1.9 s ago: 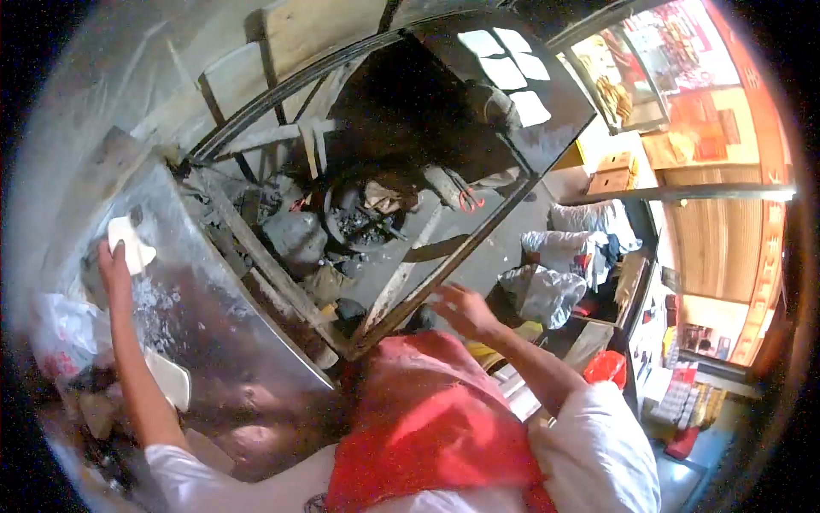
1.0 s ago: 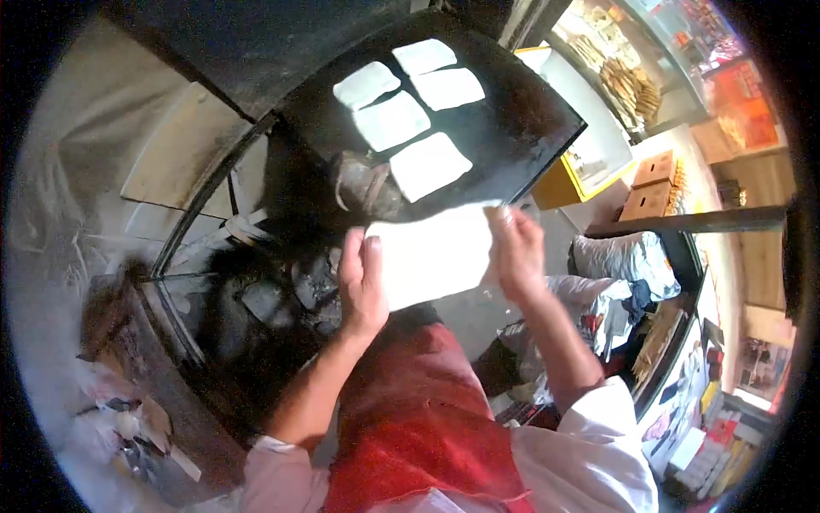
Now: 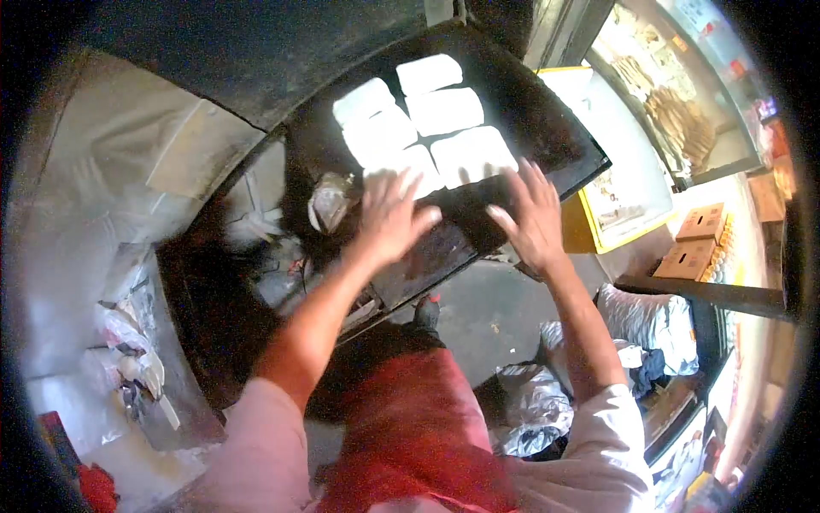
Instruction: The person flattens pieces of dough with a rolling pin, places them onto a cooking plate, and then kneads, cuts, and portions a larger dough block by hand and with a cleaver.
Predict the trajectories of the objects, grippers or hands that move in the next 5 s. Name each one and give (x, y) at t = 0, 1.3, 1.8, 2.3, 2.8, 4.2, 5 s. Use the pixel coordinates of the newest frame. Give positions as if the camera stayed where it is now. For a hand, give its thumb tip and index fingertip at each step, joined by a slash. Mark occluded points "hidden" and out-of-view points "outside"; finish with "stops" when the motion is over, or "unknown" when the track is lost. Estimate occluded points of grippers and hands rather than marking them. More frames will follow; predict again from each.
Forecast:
flat dough sheet: (473, 155) (473, 155) (462, 159) (470, 156) (455, 131) hidden (464, 132)
flat dough sheet: hidden hidden hidden hidden hidden (148, 381) (423, 213)
flat dough sheet: (445, 110) (438, 111) (431, 96) stops
left hand: (434, 213)/(417, 172) (394, 126)/(366, 110) (418, 171)/(387, 133) (444, 221)/(416, 174) (353, 272)/(318, 243) (147, 393)/(146, 382) (337, 286)/(337, 273)
right hand: (490, 209)/(510, 165) (424, 110)/(424, 77) (449, 152)/(440, 109) (480, 204)/(461, 159) (441, 166)/(445, 128) (253, 377)/(252, 359) (451, 209)/(453, 191)

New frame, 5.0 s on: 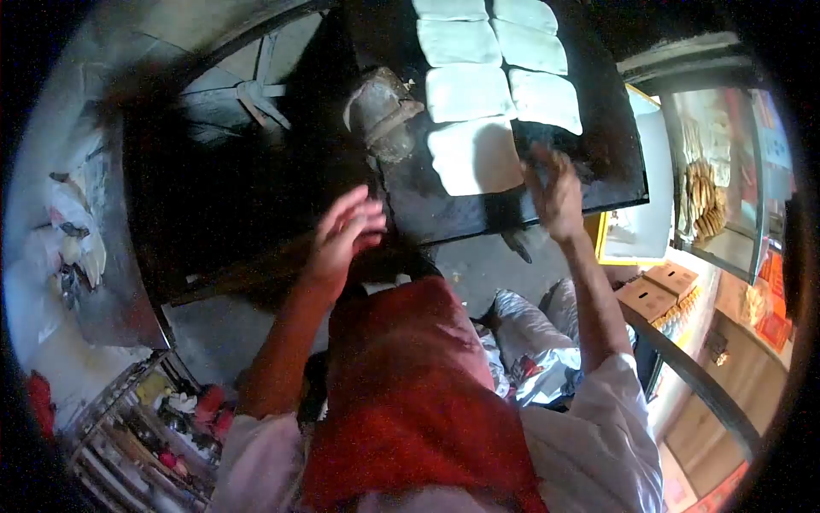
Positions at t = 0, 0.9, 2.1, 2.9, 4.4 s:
flat dough sheet: hidden (104, 247) (182, 292) (445, 265) (504, 211)
left hand: (363, 210)/(359, 190) (119, 281)/(121, 276) (136, 295)/(142, 284) (413, 223)/(416, 217) (316, 348)/(312, 336)
right hand: (517, 174)/(522, 155) (315, 304)/(301, 282) (171, 279)/(180, 281) (511, 262)/(505, 267) (357, 309)/(350, 281)

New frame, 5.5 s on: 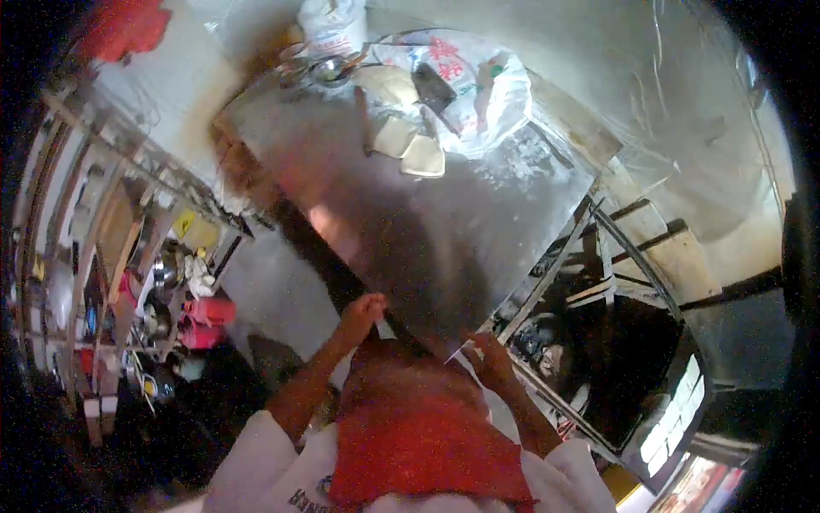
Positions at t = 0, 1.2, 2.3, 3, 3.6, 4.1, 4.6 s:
flat dough sheet: (423, 156) (413, 155) (525, 186) stops
flat dough sheet: (393, 136) hidden (425, 166) (487, 215) (493, 223) stops
wooden rolling pin: (363, 121) (363, 121) (363, 121) (363, 121) (329, 109) (295, 89) (295, 89)
left hand: (376, 303)/(381, 297) (399, 142)/(419, 143) (419, 148)/(429, 147) (437, 149)/(447, 157) (310, 141)/(315, 137) (302, 110)/(304, 104) (325, 82)/(334, 84)
right hand: (465, 350)/(468, 336) (415, 204)/(415, 205) (438, 204)/(434, 211) (507, 234)/(507, 236) (356, 194)/(362, 197) (412, 129)/(423, 119) (440, 126)/(449, 117)

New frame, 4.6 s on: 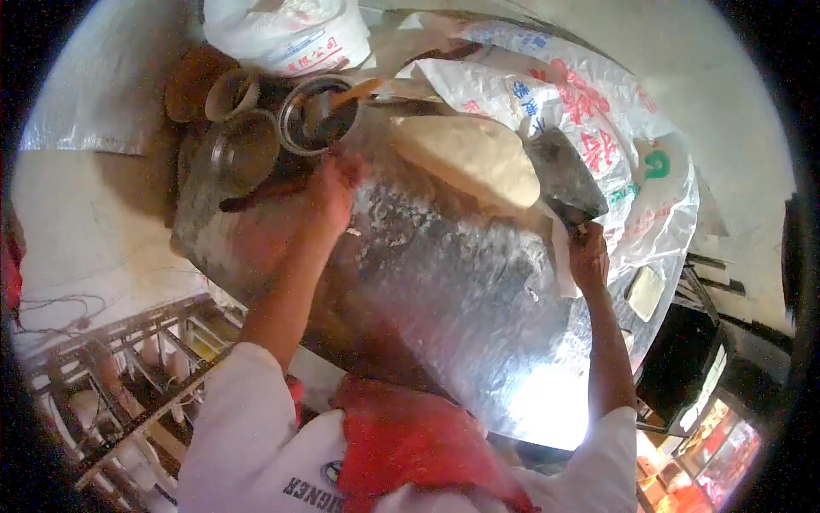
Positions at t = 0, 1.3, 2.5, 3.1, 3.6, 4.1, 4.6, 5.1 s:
cleaver with wooden handle: (565, 177) (501, 147) (485, 166) (617, 247) (580, 221) stops
large dough block: (466, 158) (475, 169) (496, 158) stops
long dough log: hidden hidden hidden (423, 352) outside outside (434, 357) (447, 310)
left hand: (336, 161)/(354, 158) (466, 164)/(451, 130) (464, 240)/(458, 188) (417, 364)/(419, 328) outside outside (438, 390)/(459, 370) (440, 312)/(451, 284)
right hand: (574, 241)/(584, 225) (542, 200)/(548, 192) (522, 214)/(523, 199) (616, 328)/(626, 323) outside outside (456, 420)/(468, 404) (436, 321)/(473, 281)

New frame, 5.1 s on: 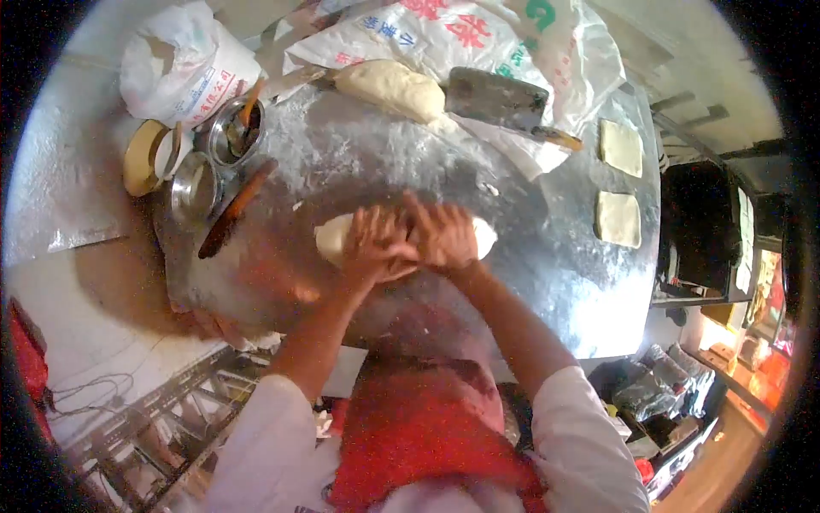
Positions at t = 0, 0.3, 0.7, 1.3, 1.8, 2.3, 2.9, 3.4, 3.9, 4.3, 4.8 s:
long dough log: (406, 239) (402, 233) (394, 268) (389, 301) (384, 287) (401, 283) (426, 265) (418, 285) (408, 279) (432, 254) (407, 246)
left hand: (407, 248)/(402, 214) (408, 258)/(410, 210) (374, 295)/(378, 270) (374, 333)/(377, 287) (349, 295)/(357, 260) (357, 292)/(353, 245) (409, 294)/(421, 235) (355, 304)/(369, 277) (323, 278)/(327, 252) (400, 285)/(415, 227) (488, 248)/(497, 235)
right hand: (393, 249)/(413, 196) (420, 253)/(430, 217) (446, 298)/(445, 280) (397, 319)/(405, 292) (419, 311)/(421, 284) (435, 309)/(448, 274) (461, 282)/(477, 241) (468, 320)/(473, 294) (489, 300)/(492, 276) (531, 273)/(545, 253) (501, 229)/(508, 224)

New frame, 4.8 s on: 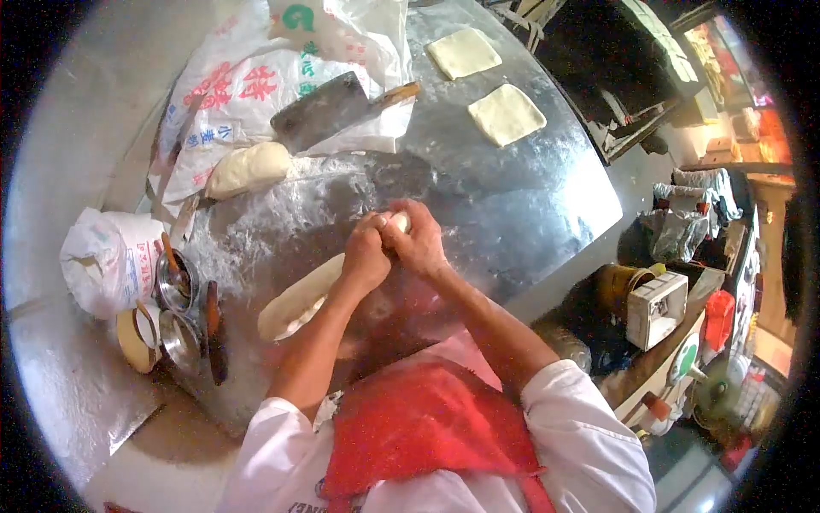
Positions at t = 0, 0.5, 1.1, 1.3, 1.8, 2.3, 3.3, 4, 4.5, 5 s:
long dough log: (323, 285) (316, 296) (320, 274) (300, 292) (307, 300) (311, 287) (274, 316) (289, 316) (278, 319) (289, 302)
left hand: (392, 237)/(392, 221) (386, 260)/(389, 251) (376, 252)/(354, 221) (371, 250)/(358, 230) (370, 273)/(374, 261) (364, 270)/(342, 233) (354, 261)/(339, 229) (338, 291)/(329, 271) (354, 262)/(338, 241) (332, 284)/(318, 261)
right hand: (382, 217)/(393, 205) (402, 246)/(407, 248) (421, 143)/(410, 118) (367, 222)/(371, 200) (388, 255)/(394, 255) (425, 162)/(420, 129) (275, 346)/(255, 323) (329, 267)/(340, 260) (287, 389)/(266, 370) (327, 267)/(329, 239)

